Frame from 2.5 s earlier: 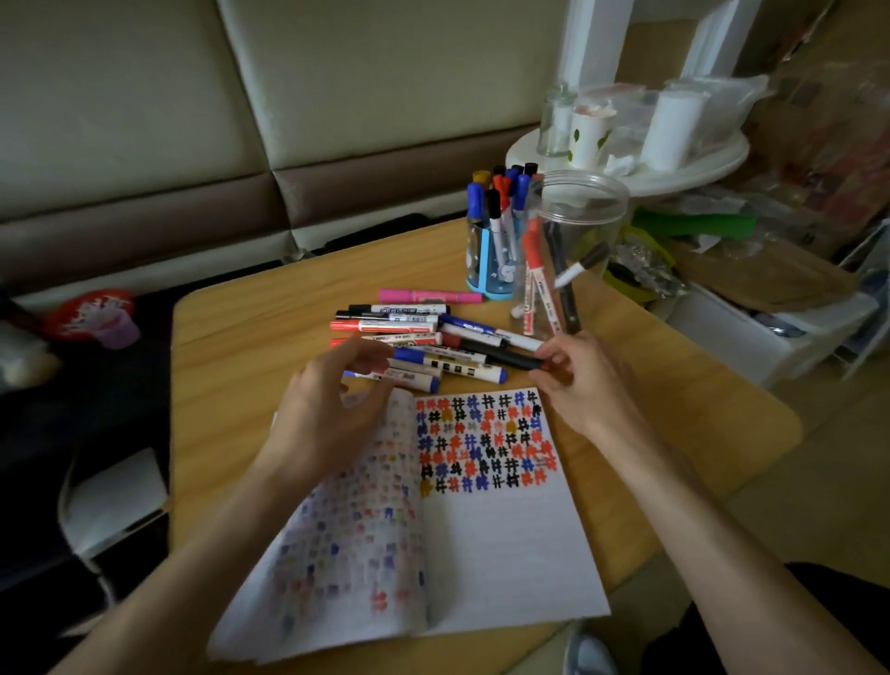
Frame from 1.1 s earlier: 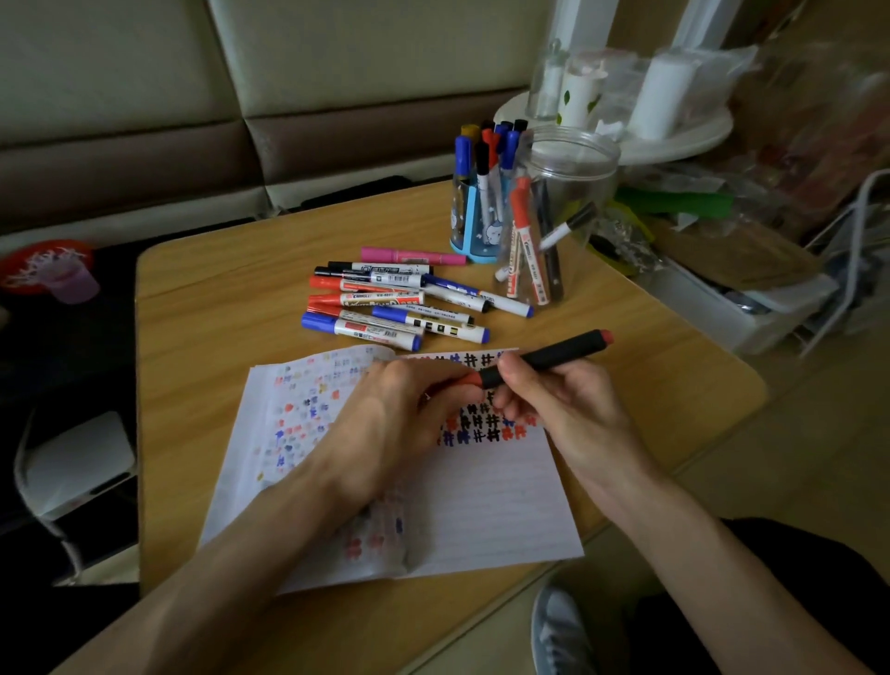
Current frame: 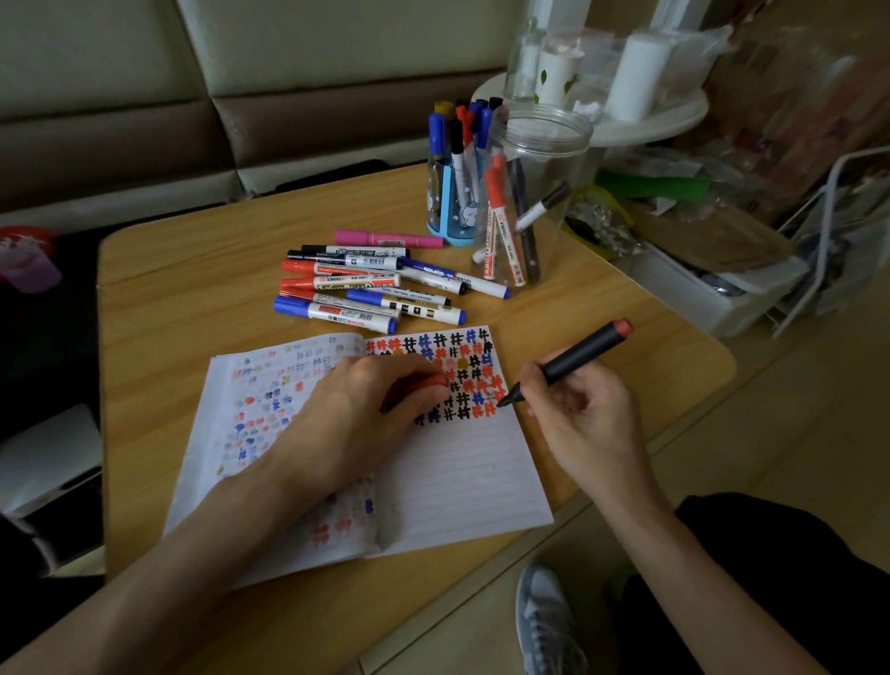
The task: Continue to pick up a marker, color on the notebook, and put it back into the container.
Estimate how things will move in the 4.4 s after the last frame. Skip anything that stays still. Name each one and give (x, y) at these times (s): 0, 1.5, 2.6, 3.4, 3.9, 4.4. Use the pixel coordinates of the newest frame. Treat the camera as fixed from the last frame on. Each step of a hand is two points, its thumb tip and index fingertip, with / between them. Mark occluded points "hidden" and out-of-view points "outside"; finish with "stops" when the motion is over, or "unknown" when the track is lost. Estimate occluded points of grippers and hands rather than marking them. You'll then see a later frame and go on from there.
black marker with red cap: (570, 360) (589, 350) (512, 347) (510, 341) (473, 307) (500, 101)
left hand: (450, 386)/(453, 369) (452, 399)/(454, 368) (443, 367)/(451, 349) (438, 353)/(451, 347) (425, 319)/(429, 324) (473, 67)/(483, 66)
right hand: (524, 374)/(528, 379) (545, 356)/(543, 355) (508, 341)/(482, 357) (502, 337)/(476, 342) (533, 311)/(525, 295) (554, 277)/(564, 258)

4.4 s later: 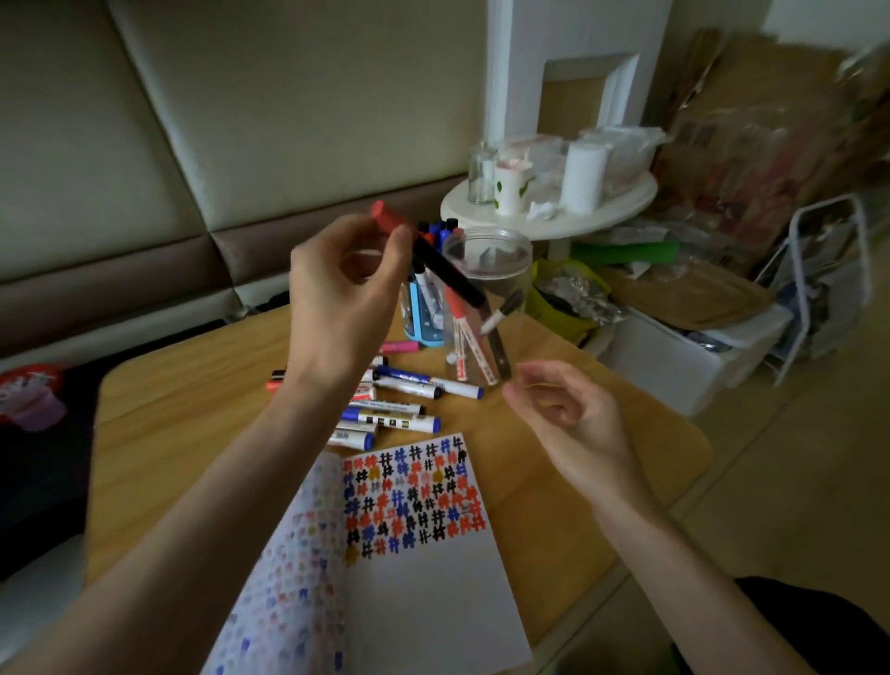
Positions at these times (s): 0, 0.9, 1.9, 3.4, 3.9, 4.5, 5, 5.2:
black marker with red cap: (431, 257) (480, 301) (462, 316) stops
white and gold marker with blue cap: (392, 420) (392, 420) (394, 419) (429, 437) (438, 445) (431, 457) (475, 444) (470, 458)
left hand: (402, 238)/(411, 235) (498, 242)/(479, 254) (357, 436)/(356, 405) (380, 472)/(390, 476) (369, 489)/(396, 484) (372, 506)/(395, 497) (324, 527)/(345, 515) (329, 527)/(346, 522)
right hand: (509, 391)/(517, 370) (499, 362)/(506, 352) (414, 427)/(420, 399) (398, 443)/(402, 477) (393, 465)/(387, 470) (385, 470)/(389, 495) (423, 459)/(430, 474) (421, 476)/(422, 467)

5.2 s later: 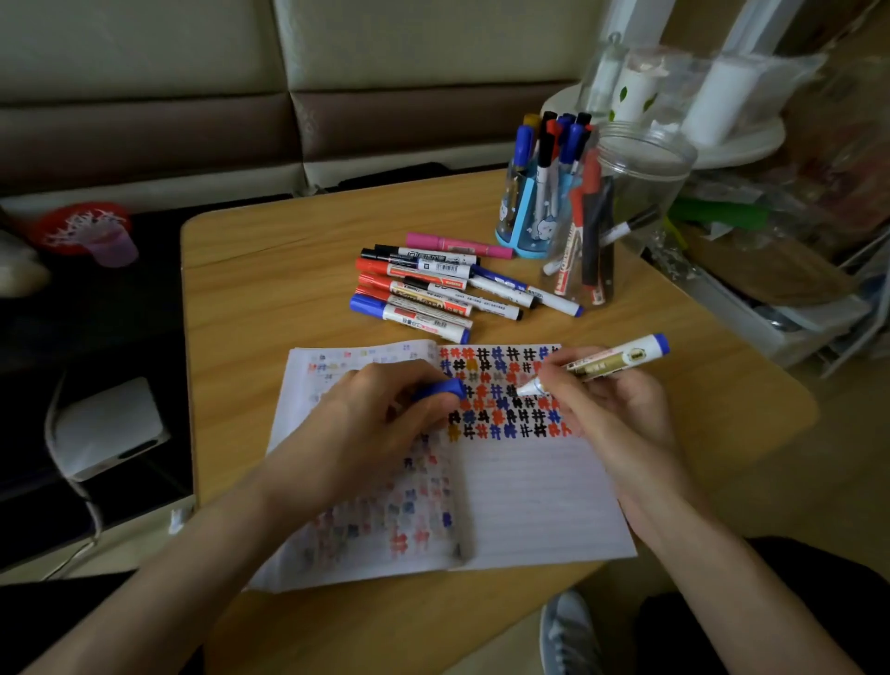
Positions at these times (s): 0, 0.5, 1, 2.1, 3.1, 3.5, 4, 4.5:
white and gold marker with blue cap: (592, 365) (540, 397) (531, 402) (535, 401) (556, 381) (531, 385) (544, 373) (555, 360)
left hand: (462, 397)/(463, 400) (438, 410)/(444, 390) (442, 408)/(447, 389) (442, 411)/(448, 391) (451, 416)/(456, 393) (465, 415)/(478, 387) (505, 383)/(507, 366) (539, 369)/(536, 369)
right hand: (544, 372)/(543, 364) (485, 406)/(492, 415) (474, 415)/(480, 419) (477, 415)/(485, 419) (506, 396)/(505, 385) (498, 402)/(495, 388) (558, 372)/(526, 380) (587, 358)/(549, 367)

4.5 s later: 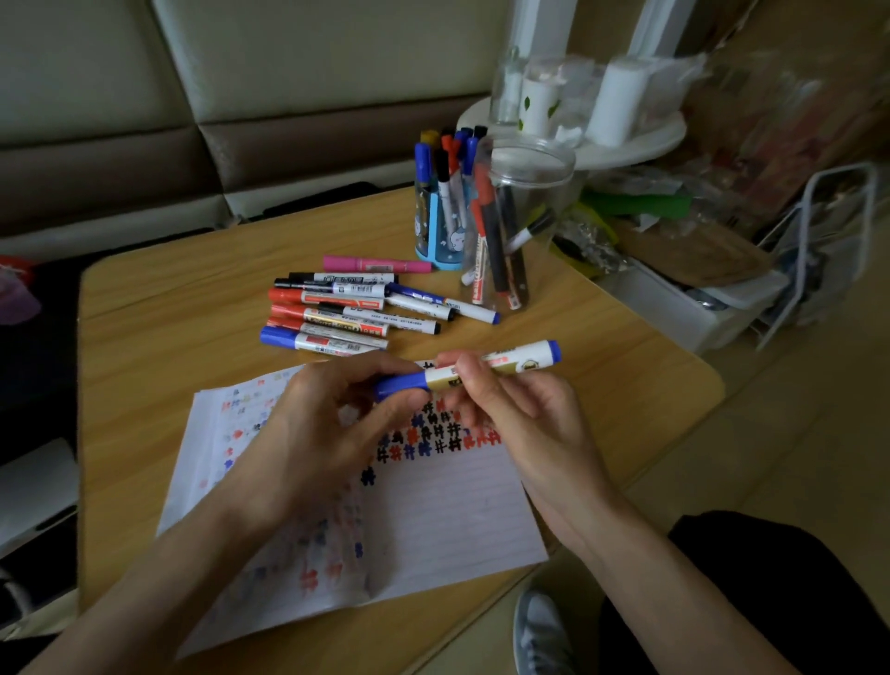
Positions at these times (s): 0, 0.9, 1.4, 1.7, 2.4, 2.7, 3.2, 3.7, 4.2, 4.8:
white and gold marker with blue cap: (470, 369) (502, 66) (507, 227) stops
white and gold marker with blue cap: (320, 345) (320, 345) (320, 345) (320, 345) (329, 344) (331, 330) (409, 343) (467, 364) (467, 371) (463, 386)
left hand: (427, 385)/(430, 385) (521, 46)/(505, 36) (521, 150)/(506, 108) (396, 302)/(396, 259) (326, 399)/(325, 372) (327, 404)/(324, 378) (354, 370)/(356, 343) (429, 391)/(426, 386) (400, 407)/(417, 397) (408, 414)/(418, 411)
right hand: (472, 368)/(448, 379) (539, 307)/(550, 281) (541, 309)/(545, 283) (506, 319)/(508, 297) (354, 366)/(371, 352) (359, 338)/(371, 330) (463, 310)/(454, 308) (448, 356)/(443, 388) (432, 377)/(422, 383) (431, 376)/(428, 408)

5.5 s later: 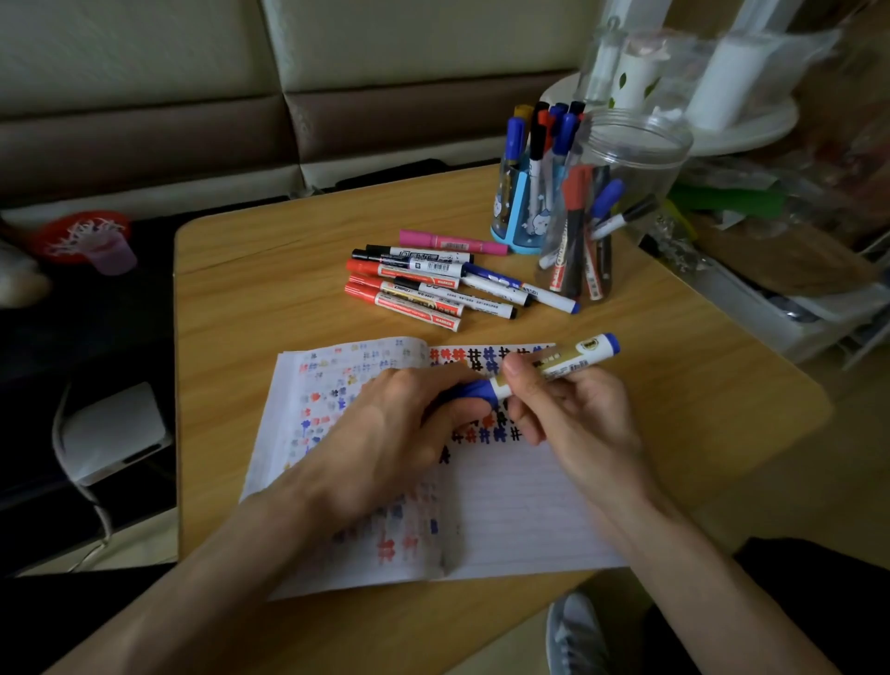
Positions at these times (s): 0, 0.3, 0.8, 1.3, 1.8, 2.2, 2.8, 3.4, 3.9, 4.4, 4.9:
left hand: (483, 397)/(493, 397) (491, 397)/(491, 387) (487, 397)/(497, 390) (498, 392)/(484, 356) (486, 385)/(489, 390) (486, 394)/(468, 368) (485, 394)/(474, 406) (496, 388)/(476, 387) (494, 391)/(477, 409) (485, 395)/(475, 425) (482, 390)/(485, 418)
right hand: (510, 365)/(507, 403) (512, 363)/(506, 386) (507, 358)/(502, 384) (514, 341)/(508, 376) (509, 352)/(504, 384) (508, 345)/(503, 383) (508, 352)/(506, 390) (504, 343)/(500, 384) (503, 345)/(506, 387) stops

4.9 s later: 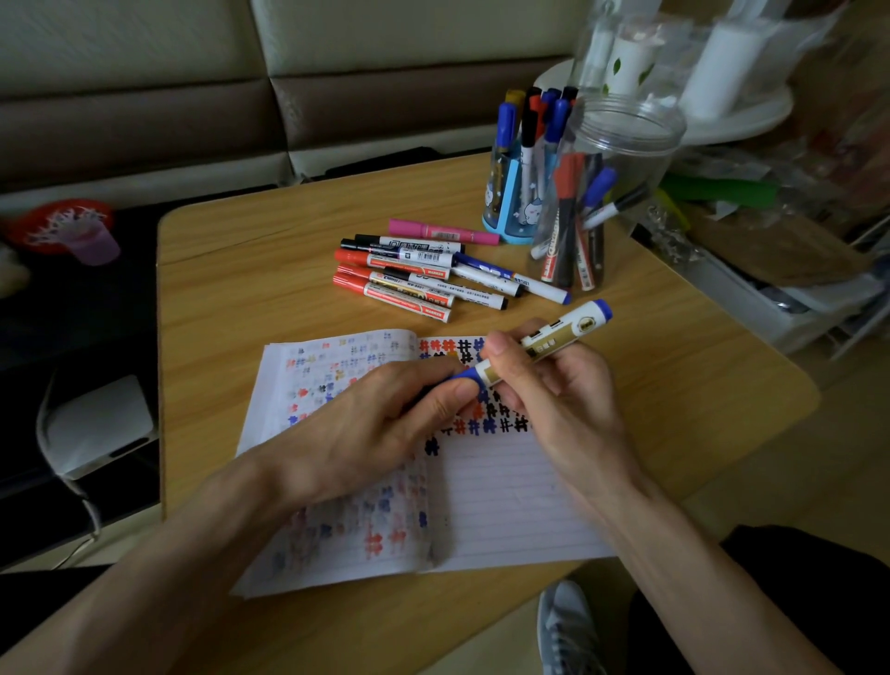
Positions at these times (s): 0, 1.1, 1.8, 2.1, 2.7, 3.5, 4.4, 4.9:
white and gold marker with blue cap: (531, 348) (585, 336) (518, 392) (513, 395) (517, 399) (527, 392) (518, 379) (541, 358)
left hand: (470, 382)/(474, 409) (431, 375)/(432, 392) (416, 376)/(423, 389) (413, 386)/(420, 394) (418, 391)/(423, 395) (422, 394)/(425, 397) (457, 407)/(442, 372) (483, 381)/(484, 370)
right hand: (489, 342)/(495, 379) (545, 332)/(537, 360) (465, 398)/(478, 421) (458, 409)/(470, 428) (461, 412)/(475, 431) (472, 402)/(480, 410) (491, 391)/(493, 374) (555, 350)/(521, 354)

